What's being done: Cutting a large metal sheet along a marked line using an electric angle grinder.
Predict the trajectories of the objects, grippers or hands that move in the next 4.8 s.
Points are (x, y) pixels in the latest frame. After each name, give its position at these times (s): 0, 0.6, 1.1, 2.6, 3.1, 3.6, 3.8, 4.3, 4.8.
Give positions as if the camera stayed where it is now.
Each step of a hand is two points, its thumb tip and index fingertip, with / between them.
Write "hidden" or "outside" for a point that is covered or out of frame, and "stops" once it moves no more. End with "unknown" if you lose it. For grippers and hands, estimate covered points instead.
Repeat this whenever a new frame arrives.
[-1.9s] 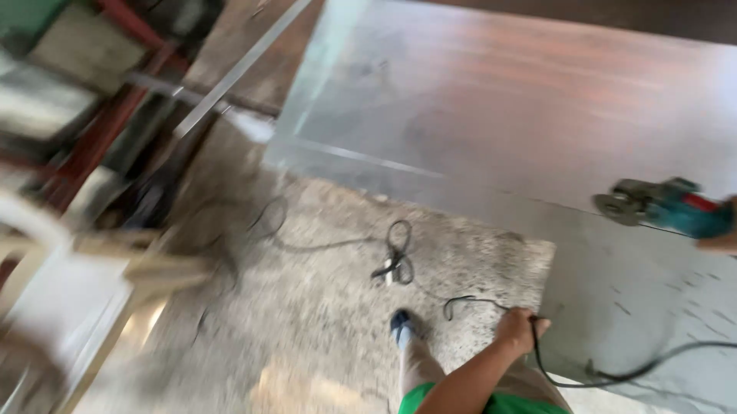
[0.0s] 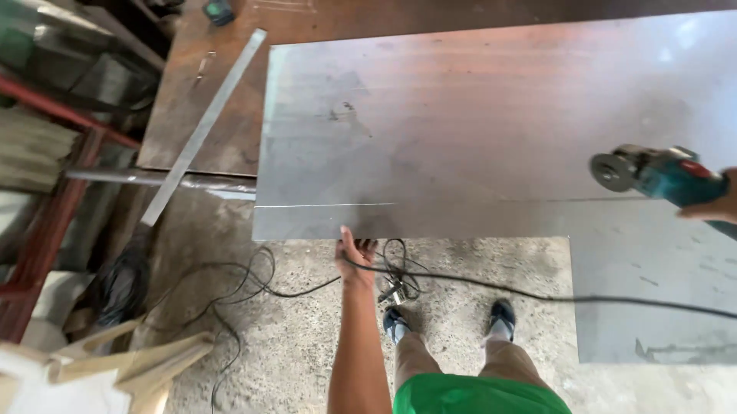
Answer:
teal angle grinder: (668, 178) (603, 188) (537, 182) (503, 174) (488, 169) (514, 188) (516, 185) (507, 184) (514, 184)
black power cord: (530, 296) (530, 299) (519, 306) (515, 328) (519, 335) (524, 342) stops
left hand: (342, 228)/(351, 235) (356, 239)/(362, 244) (358, 331)/(368, 339) outside unknown
right hand: (681, 218)/(700, 195) (635, 221)/(644, 196) (573, 200)/(566, 180) (543, 192)/(537, 172) (551, 196)/(542, 178) (557, 200)/(544, 182) (555, 200)/(544, 182) (545, 197)/(532, 178) (554, 199)/(542, 180)

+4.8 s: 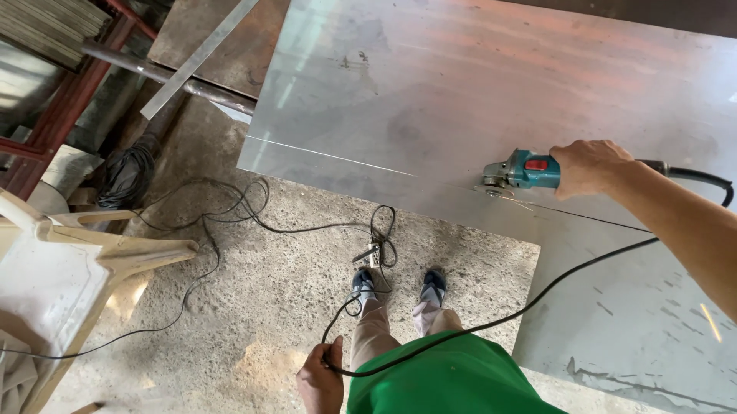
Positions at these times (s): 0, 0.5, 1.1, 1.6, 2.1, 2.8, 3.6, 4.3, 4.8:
teal angle grinder: (533, 171) (504, 165) (468, 153) (447, 146) (458, 150) (519, 159) (541, 163) (528, 165) (534, 167)
black power cord: (493, 323) (479, 320) (460, 316) (450, 313) (452, 314) (488, 319) (501, 324) stops
left hand: (339, 342)/(335, 356) (330, 354)/(328, 369) (325, 363)/(323, 377) (319, 364)/(318, 381) (315, 363)/(314, 377) (324, 357)/(322, 371) (337, 359)/(335, 372) stops
right hand: (568, 195)/(562, 174) (533, 189)/(528, 166) (494, 178)/(493, 153) (473, 170)/(471, 144) (483, 173)/(482, 147) (552, 182)/(546, 162) (573, 189)/(571, 165) (564, 188)/(556, 166) (566, 189)/(561, 167)

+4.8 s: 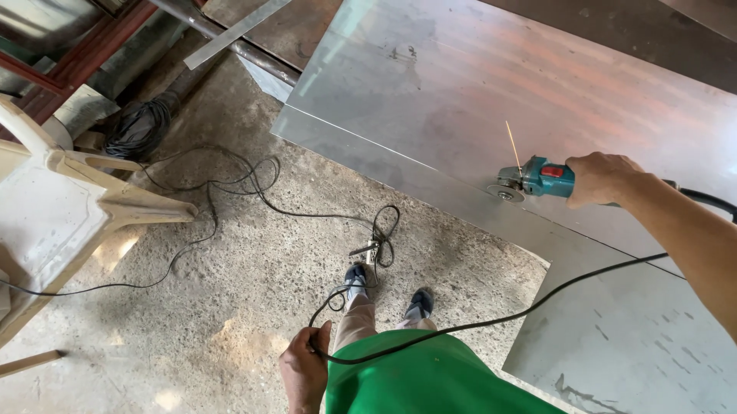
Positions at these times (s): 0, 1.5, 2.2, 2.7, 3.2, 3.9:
teal angle grinder: (549, 179) (534, 178) (543, 181) (533, 178) (507, 169) (478, 153)
black power cord: (493, 322) (488, 325) (492, 323) (487, 325) (474, 319) (458, 312)
left hand: (328, 328)/(323, 341) (333, 326)/(328, 339) (331, 331)/(326, 345) (329, 332)/(326, 346) (323, 336)/(320, 351) (318, 343)/(316, 359)
right hand: (577, 205)/(574, 184) (564, 203)/(560, 182) (570, 206)/(569, 185) (561, 204)/(558, 183) (531, 194)/(530, 170) (499, 178)/(500, 156)

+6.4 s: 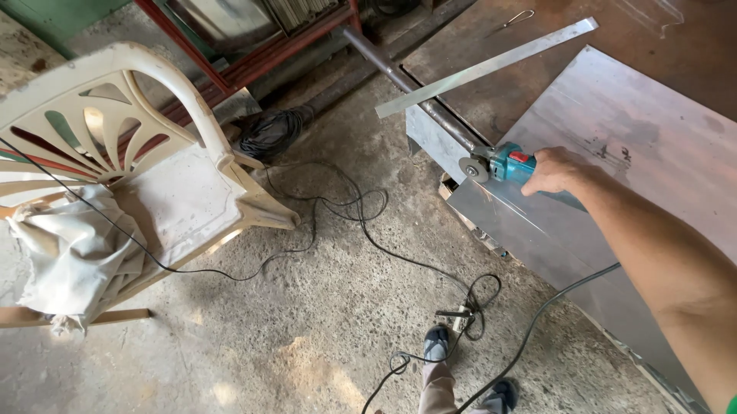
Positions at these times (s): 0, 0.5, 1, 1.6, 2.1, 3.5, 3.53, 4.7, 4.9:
teal angle grinder: (516, 166) (521, 174) (536, 193) (584, 227) (634, 257) (679, 287) (679, 287) (659, 275) (654, 272)
black power cord: hidden hidden hidden (519, 385) (544, 398) outside stops
right hand: (533, 194)/(541, 179) (535, 201)/(546, 186) (549, 222)/(558, 203) (601, 260)/(607, 234) (660, 294)/(660, 265) (712, 327)/(712, 304) (712, 327)/(712, 304) (685, 314)/(687, 284) (679, 311)/(684, 280)

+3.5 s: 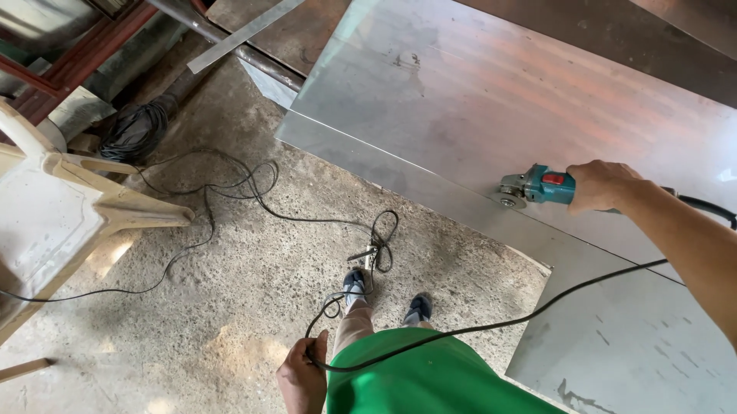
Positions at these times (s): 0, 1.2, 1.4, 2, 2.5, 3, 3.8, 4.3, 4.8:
teal angle grinder: (550, 186) (535, 181) (531, 180) (540, 180) (518, 173) (529, 180) (519, 174) stops
right hand: (578, 212)/(576, 193) (559, 208)/(557, 182) (555, 207)/(554, 179) (562, 204)/(563, 181) (541, 199)/(541, 174) (551, 207)/(552, 179) (542, 198)/(539, 174) stops

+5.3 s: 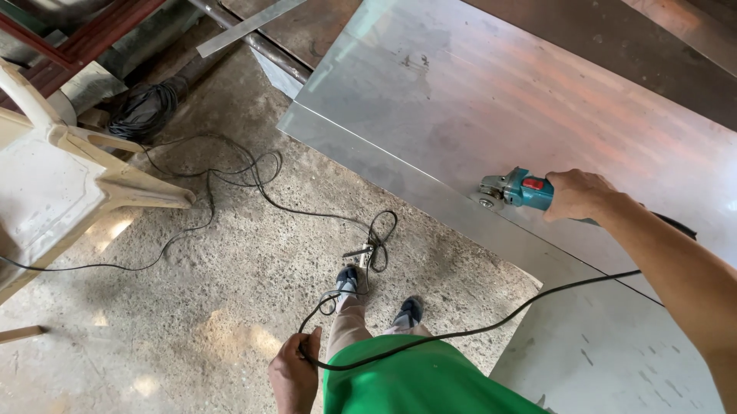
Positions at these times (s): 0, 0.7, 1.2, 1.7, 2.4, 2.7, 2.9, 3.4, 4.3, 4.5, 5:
teal angle grinder: (530, 191) (528, 191) (520, 187) (520, 186) (526, 196) (522, 202) (516, 201) (520, 197) (497, 184) (503, 189) (513, 196)
black power cord: (479, 330) (475, 329) (472, 326) (472, 327) (460, 325) (448, 326) (445, 324) (460, 327) (453, 317) (454, 321) (457, 325)
left hand: (318, 333)/(312, 347) (316, 336)/(309, 350) (319, 337)/(313, 352) (319, 339)/(313, 354) (307, 324)/(302, 337) (300, 309)/(292, 319) (293, 307)/(283, 320) (303, 322)/(297, 332) (302, 330)/(297, 342) stops
right hand: (553, 219)/(553, 195) (549, 218)/(549, 194) (540, 215)/(542, 190) (541, 213)/(541, 190) (547, 223)/(548, 200) (540, 229)/(542, 207) (534, 228)/(536, 208) (541, 225)/(543, 201) (516, 213)/(520, 186) (521, 217)/(525, 189) (532, 225)/(535, 199)

